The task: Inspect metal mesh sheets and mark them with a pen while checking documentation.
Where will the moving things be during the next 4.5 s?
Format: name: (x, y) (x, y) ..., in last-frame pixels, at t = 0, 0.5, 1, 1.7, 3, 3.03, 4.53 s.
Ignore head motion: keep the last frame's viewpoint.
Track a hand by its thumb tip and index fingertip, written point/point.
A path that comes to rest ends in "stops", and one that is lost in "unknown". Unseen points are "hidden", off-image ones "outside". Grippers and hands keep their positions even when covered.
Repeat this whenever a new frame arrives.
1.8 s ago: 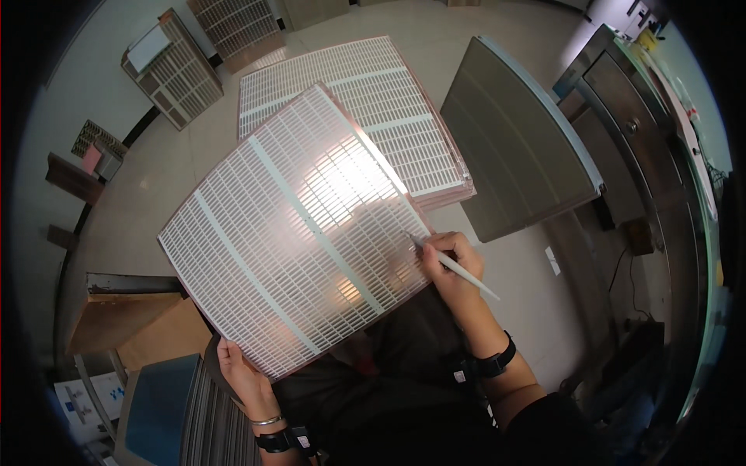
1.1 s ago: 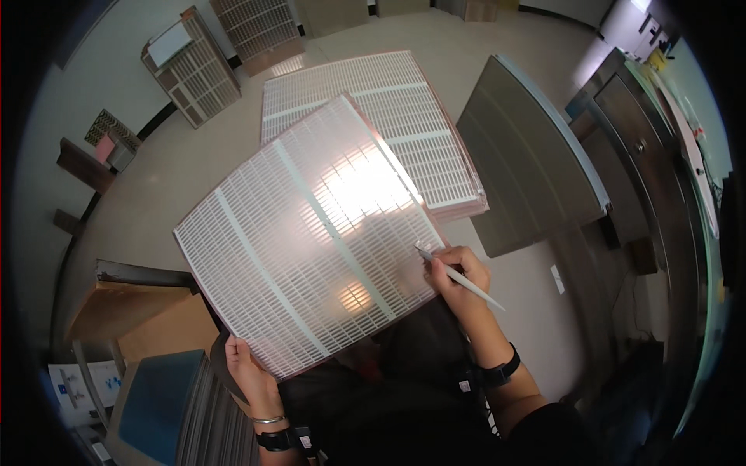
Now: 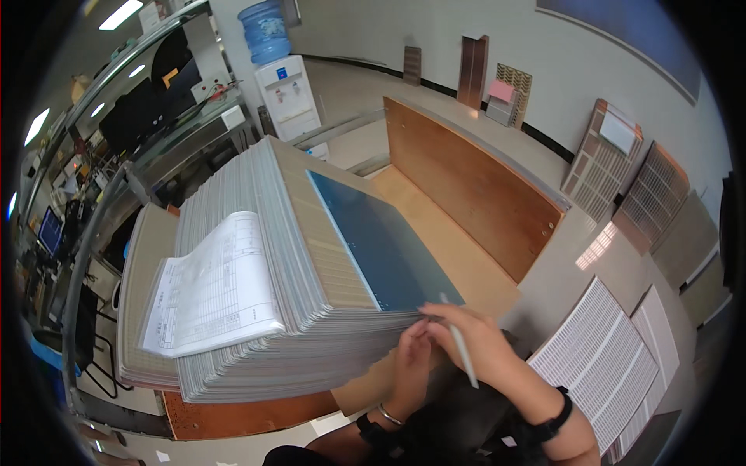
white pen-like tool: (459, 343) (423, 307) (467, 254) (647, 264) (651, 332) (651, 331) (593, 434)
white copper grid sheet with blue backing: (382, 247) (380, 240) (405, 214) (522, 229) (528, 240) (527, 241) (568, 341)
left hand: (428, 336)/(429, 320) (431, 340)/(432, 324) (448, 345)/(455, 332) (470, 344)/(478, 336) (462, 320)/(463, 296) (461, 321)/(462, 296) (518, 341)/(520, 339)
right hand: (437, 332)/(435, 312) (393, 308)/(398, 281) (454, 242)/(455, 221) (628, 241)/(621, 243) (638, 307)/(627, 299) (637, 307)/(626, 300) (584, 424)/(584, 422)

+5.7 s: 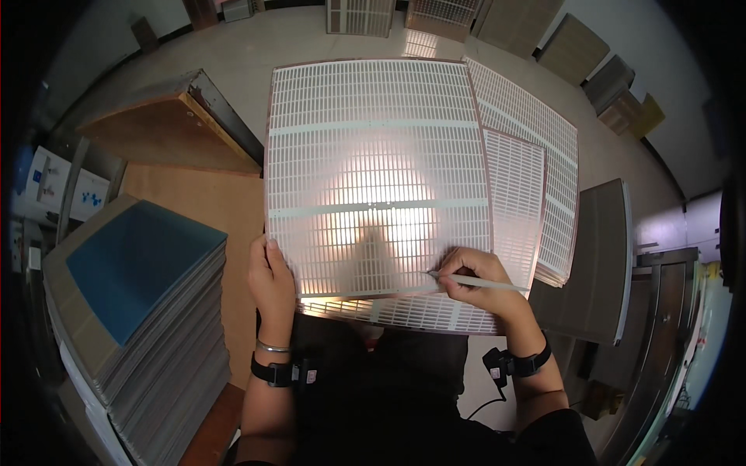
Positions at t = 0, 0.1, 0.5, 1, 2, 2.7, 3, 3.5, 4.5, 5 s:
white pen-like tool: (476, 282) (476, 285) (476, 280) (486, 273) (526, 244) (531, 253) (523, 235) (221, 37) (135, 308) (137, 302)
white copper grid sheet with blue backing: (379, 175) (379, 176) (379, 176) (375, 174) (383, 149) (352, 143) (316, 139) (104, 142) (130, 164) (130, 164)
left hand: (272, 243)/(273, 236) (273, 243)/(273, 236) (272, 242)/(275, 236) (249, 244)/(283, 241) (269, 261)/(283, 259) (244, 262)/(259, 261) (228, 269)/(241, 268) (213, 273)/(198, 260) (248, 289)/(247, 270) (262, 288)/(262, 272)
right hand: (443, 282)/(449, 279) (443, 284)/(449, 281) (443, 282)/(447, 279) (453, 277)/(455, 272) (517, 220)/(517, 201) (519, 221)/(518, 197) (504, 206)/(500, 175) (158, 69)/(182, 47) (126, 320)/(120, 298) (132, 320)/(121, 289)

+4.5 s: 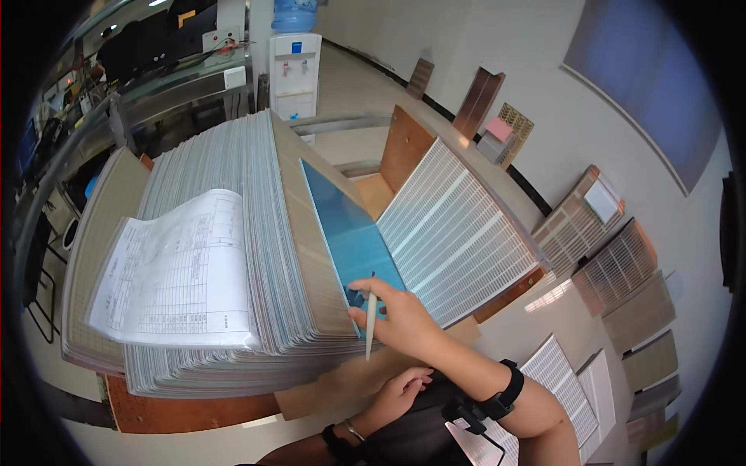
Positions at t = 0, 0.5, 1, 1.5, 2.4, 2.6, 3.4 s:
white pen-like tool: (371, 318) (369, 313) (383, 314) (380, 312) (472, 237) (540, 251) (617, 367)
white copper grid sheet with blue backing: (350, 239) (350, 239) (350, 239) (348, 242) (420, 230) (454, 232) (523, 293)
left hand: (420, 381)/(430, 371) (424, 388)/(434, 379) (429, 394)/(442, 384) (430, 393)/(442, 383) (422, 391)/(432, 383) (413, 384)/(422, 376) (446, 382)/(445, 345)
right hand: (351, 313)/(356, 290) (350, 317)/(355, 282) (358, 319)/(366, 286) (355, 319)/(363, 288) (465, 235)/(469, 223) (522, 239)/(525, 234) (608, 343)/(598, 334)

